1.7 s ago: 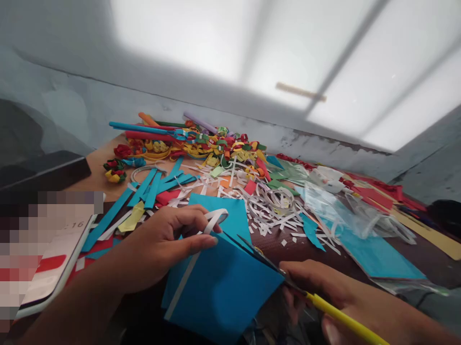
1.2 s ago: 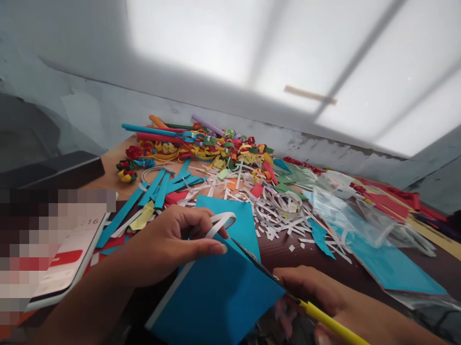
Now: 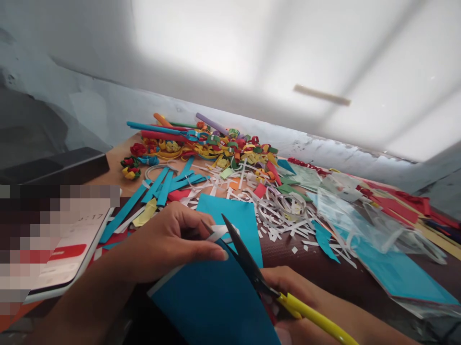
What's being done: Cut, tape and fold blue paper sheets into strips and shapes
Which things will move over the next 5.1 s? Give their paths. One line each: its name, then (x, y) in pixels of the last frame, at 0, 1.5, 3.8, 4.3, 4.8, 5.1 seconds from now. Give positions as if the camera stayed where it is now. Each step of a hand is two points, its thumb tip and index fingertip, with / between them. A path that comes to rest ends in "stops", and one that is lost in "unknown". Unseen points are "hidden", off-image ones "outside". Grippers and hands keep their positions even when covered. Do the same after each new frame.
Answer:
scissors with yellow and red handles: (274, 293) (268, 286) (269, 287) (271, 283) (264, 237) (261, 219)
small blue paper sheet with taped edge: (212, 302) (200, 309) (207, 299) (211, 300) (206, 297) (218, 287)
white tape backing strip: (166, 280) (154, 292) (163, 288) (169, 283) (174, 279) (178, 276)
left hand: (230, 256)/(208, 258) (228, 255)/(201, 272) (228, 254)/(211, 272) (227, 257)/(213, 271) (228, 258)/(219, 267) (228, 238)/(217, 257)
right hand: outside/(264, 328) (244, 320)/(253, 325) (271, 317)/(236, 283) (295, 332)/(234, 283) unknown

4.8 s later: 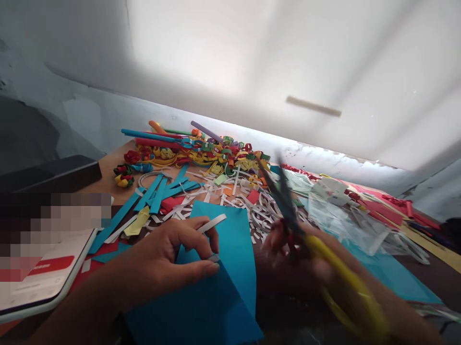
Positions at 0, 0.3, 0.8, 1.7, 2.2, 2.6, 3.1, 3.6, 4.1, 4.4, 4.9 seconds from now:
scissors with yellow and red handles: (257, 244) (254, 226) (263, 228) stops
small blue paper sheet with taped edge: (198, 307) (210, 296) (211, 260) (241, 200) (236, 205) (230, 232) (225, 240) (224, 242) (224, 239) (226, 241) (203, 270)
thin roll of white tape: (205, 228) (208, 222) (208, 195) hidden hidden (221, 201) stops
white tape backing strip: (166, 289) (170, 286) (172, 263) (235, 184) (234, 187) (226, 197) (214, 207) (212, 208) (215, 207) (215, 207) (260, 178)
left hand: (220, 266)/(211, 275) (220, 246)/(210, 265) (210, 212)/(206, 226) (212, 209)/(201, 207) (214, 210)/(208, 210) (212, 218)/(214, 213) (212, 220)/(215, 220) (212, 222)/(213, 226) (212, 221)/(213, 223) (213, 220)/(216, 223) (161, 239)/(158, 247)

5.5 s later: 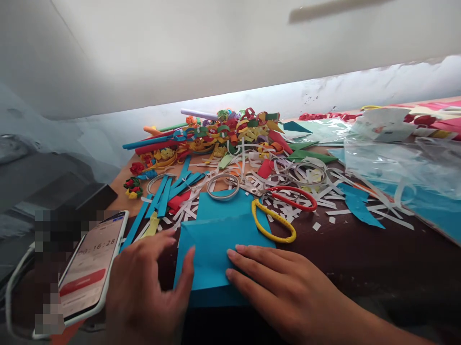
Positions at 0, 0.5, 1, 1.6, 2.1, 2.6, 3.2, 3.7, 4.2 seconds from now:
small blue paper sheet with taped edge: (220, 254) (219, 247) (219, 247) (217, 240) (221, 247) (226, 244) (216, 241) (218, 242) (220, 245)
left hand: (191, 252)/(177, 242) (193, 267)/(197, 274) (198, 264)/(194, 274) (214, 290)/(224, 258) (218, 305)/(227, 269) unknown
right hand: (249, 285)/(227, 276) (240, 258)/(243, 268) (236, 252)/(244, 261) (242, 254)/(246, 265) (250, 260)/(248, 255) (233, 302)/(230, 265) (231, 248)/(242, 261) (236, 243)/(247, 251) (240, 279)/(229, 260)

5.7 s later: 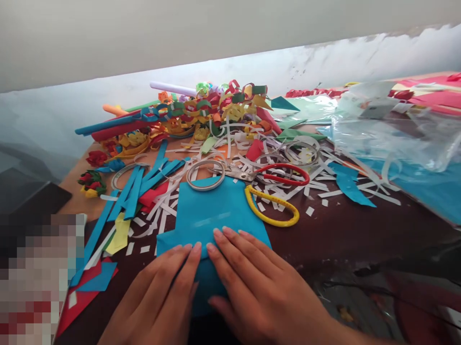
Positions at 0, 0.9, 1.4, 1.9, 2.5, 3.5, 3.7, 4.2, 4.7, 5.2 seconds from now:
small blue paper sheet with taped edge: (205, 237) (199, 252) (192, 260) (205, 255) (199, 254) (207, 247) (217, 241) (228, 302) (208, 275) (203, 265)
left hand: (179, 286)/(201, 257) (175, 276)/(183, 272) unknown
right hand: (213, 291)/(207, 251) (215, 245)/(229, 251) (219, 272)/(201, 247) (228, 265)/(225, 255) (217, 239)/(231, 240) (224, 307)/(229, 236) (220, 288)/(227, 238) (254, 278)/(242, 255) (229, 269)/(222, 267) (223, 272)/(220, 266)

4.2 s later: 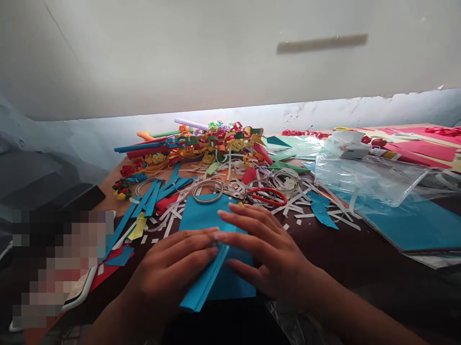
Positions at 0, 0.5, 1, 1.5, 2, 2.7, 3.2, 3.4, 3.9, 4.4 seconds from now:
small blue paper sheet with taped edge: (212, 264) (202, 260) (200, 253) (200, 253) (205, 253) (213, 248) (218, 244) (221, 242) (213, 247) (226, 243)
left hand: (204, 256)/(219, 250) (186, 267)/(198, 265) (185, 260)/(192, 247) (185, 248)/(187, 257) (207, 302)/(205, 269) (224, 301)/(218, 249) (238, 303)/(231, 248) (241, 298)/(233, 243) (248, 287)/(248, 239) (253, 303)/(220, 246)
right hand: (231, 256)/(224, 235) (217, 256)/(213, 257) (213, 259)/(211, 258) (210, 251)/(215, 253) (212, 250)/(214, 253) (233, 238)/(235, 245) (249, 237)/(239, 228) (255, 234)/(242, 222) (271, 236)/(256, 221) (242, 252)/(229, 246)

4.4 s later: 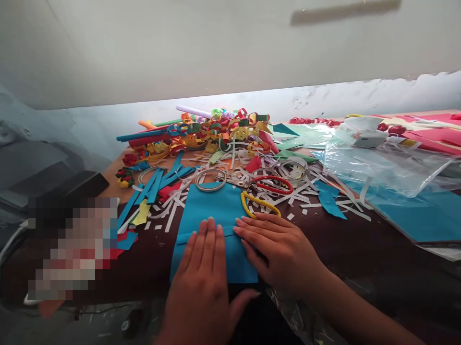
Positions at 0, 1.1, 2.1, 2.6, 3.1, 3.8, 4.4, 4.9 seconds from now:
small blue paper sheet with taped edge: (227, 231) (130, 177) hidden hidden hidden hidden hidden hidden
long blue paper sheet: (215, 216) (215, 216) (219, 175) (195, 216) (208, 231) (206, 228) (205, 225) (213, 229)
left hand: (253, 288)/(221, 233) (161, 210)/(154, 196) (190, 205)/(184, 202) (181, 203)/(183, 200) (173, 198)/(183, 190) unknown
right hand: (243, 240)/(230, 234) (239, 289)/(223, 235) (258, 173)/(252, 167) (202, 253)/(189, 228) (221, 283)/(207, 196) (303, 175)/(237, 172) (205, 278)/(208, 205) (186, 200)/(202, 181)

